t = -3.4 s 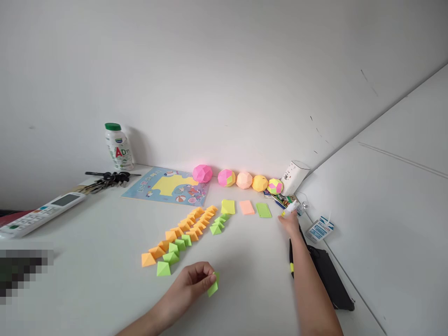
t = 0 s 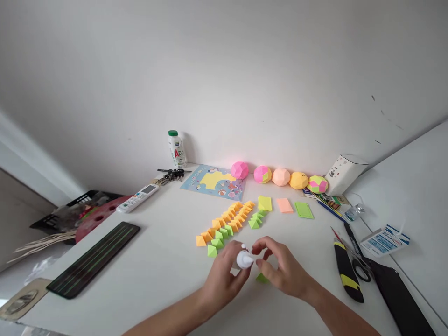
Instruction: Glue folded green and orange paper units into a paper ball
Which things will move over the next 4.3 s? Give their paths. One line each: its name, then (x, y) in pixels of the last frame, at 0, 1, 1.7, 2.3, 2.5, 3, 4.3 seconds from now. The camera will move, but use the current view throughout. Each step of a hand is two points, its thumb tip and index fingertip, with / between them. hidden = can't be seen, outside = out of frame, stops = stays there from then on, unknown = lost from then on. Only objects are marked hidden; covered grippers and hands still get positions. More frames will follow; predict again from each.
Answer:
white glue bottle with yellow label: (243, 260) (250, 293) (249, 289) (242, 284) (242, 284) (247, 274) (253, 281)
white glue bottle cap: (246, 258) (268, 269) (274, 255) (284, 238) (348, 203) (334, 218) (329, 219)
left hand: (249, 262)/(252, 255) (258, 320)/(255, 315) (267, 307)/(257, 303) (260, 296)/(252, 295) (259, 298)/(252, 296) (259, 280)/(258, 276) (266, 287)/(261, 291)
right hand: (253, 265)/(251, 259) (258, 269)/(278, 286) (272, 237)/(284, 268) (286, 221)/(294, 251) (350, 198)/(338, 209) (328, 219)/(331, 215) (274, 258)/(270, 264)

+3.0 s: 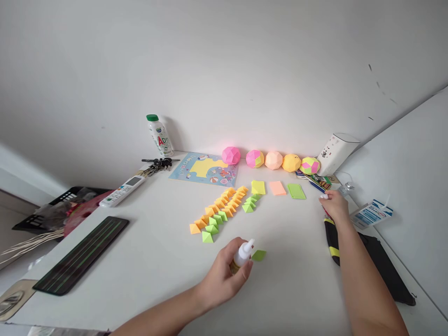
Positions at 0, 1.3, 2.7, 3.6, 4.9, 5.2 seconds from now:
white glue bottle with yellow label: (242, 256) (247, 261) (242, 266) (241, 260) stops
left hand: (253, 260)/(252, 256) (259, 266)/(256, 269) (252, 263)/(249, 264) (250, 265)/(249, 263) (244, 267)/(251, 258) (243, 266)/(250, 259)
right hand: (319, 199)/(322, 194) (266, 239)/(262, 246) (270, 240)/(272, 251) (268, 245)/(274, 258) (267, 245)/(272, 262) (266, 247)/(272, 263)

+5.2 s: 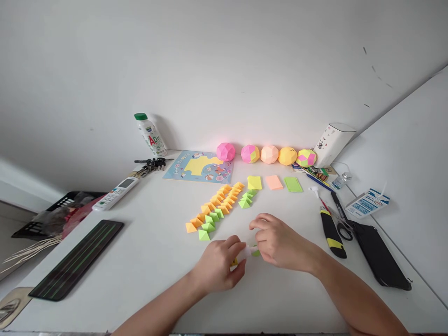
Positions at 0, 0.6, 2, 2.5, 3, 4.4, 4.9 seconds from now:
left hand: (239, 261)/(247, 254) (242, 270)/(253, 254) (246, 267)/(246, 249) (243, 253)/(244, 251) (241, 249)/(247, 250) (237, 238)/(248, 254) (238, 242)/(246, 249)
right hand: (262, 242)/(268, 257) (267, 251)/(268, 258) (254, 242)/(254, 241) (254, 236)/(254, 238) (254, 238)/(249, 238) (253, 231)/(250, 237) (253, 232)/(254, 236)

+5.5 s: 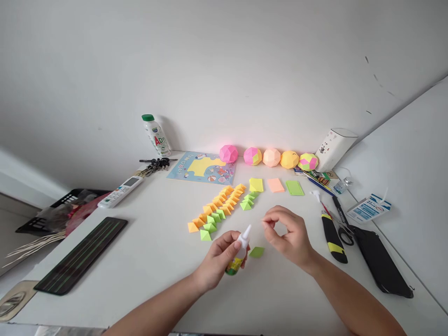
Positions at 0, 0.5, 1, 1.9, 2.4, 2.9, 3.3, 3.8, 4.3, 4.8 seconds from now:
left hand: (241, 240)/(244, 248) (245, 248)/(242, 244) (244, 248)/(244, 244) (244, 249)/(246, 252) (241, 246)/(246, 256) (242, 255)/(245, 254) (244, 254)/(243, 247) (243, 247)/(243, 240) (238, 237)/(247, 245) (243, 254)/(243, 249)
right hand: (267, 225)/(265, 225) (257, 233)/(256, 238) (262, 232)/(264, 241) (264, 236)/(259, 243) (266, 235)/(264, 240) (260, 239)/(256, 240) (259, 238)/(258, 243) (253, 240)/(250, 241) (260, 235)/(262, 239) (253, 243)/(249, 246)

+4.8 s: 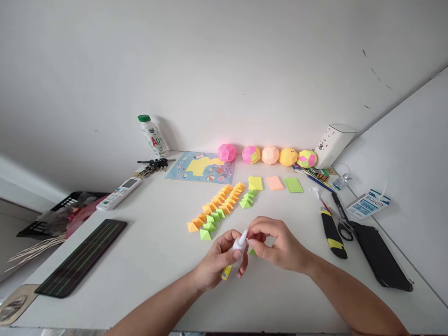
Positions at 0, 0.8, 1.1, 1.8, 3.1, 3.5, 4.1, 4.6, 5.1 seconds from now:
white glue bottle with yellow label: (234, 255) (241, 249) (241, 244) (238, 250) (224, 246) (228, 250) stops
left hand: (242, 252)/(243, 247) (242, 243)/(248, 246) (244, 243)/(250, 242) (237, 235)/(245, 230) (234, 236)/(236, 230) (243, 243)/(242, 247) (241, 243)/(239, 255) (241, 242)/(241, 249) (242, 242)/(238, 252)
right hand: (252, 241)/(248, 244) (255, 236)/(253, 238) (252, 239)/(250, 244) (250, 241)/(248, 244) (266, 216)/(264, 219) (245, 238)/(247, 241) (246, 248)/(239, 250) (251, 232)/(253, 247) (243, 247)/(227, 241)

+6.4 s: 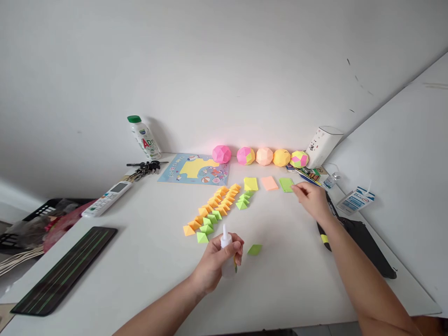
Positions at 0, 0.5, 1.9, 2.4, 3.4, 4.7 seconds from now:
white glue bottle with yellow label: (227, 254) (229, 255) (226, 251) (223, 255) (219, 250) (226, 251)
left hand: (241, 241)/(241, 251) (244, 246)/(243, 252) (241, 241)/(240, 247) (239, 251)/(243, 252) (237, 247)/(234, 255) (241, 244)/(239, 254)
right hand: (291, 189)/(292, 194) (314, 190)/(313, 193) (264, 213)/(264, 218) (242, 247)/(246, 244) (244, 241)/(243, 239) (244, 244)/(243, 248)

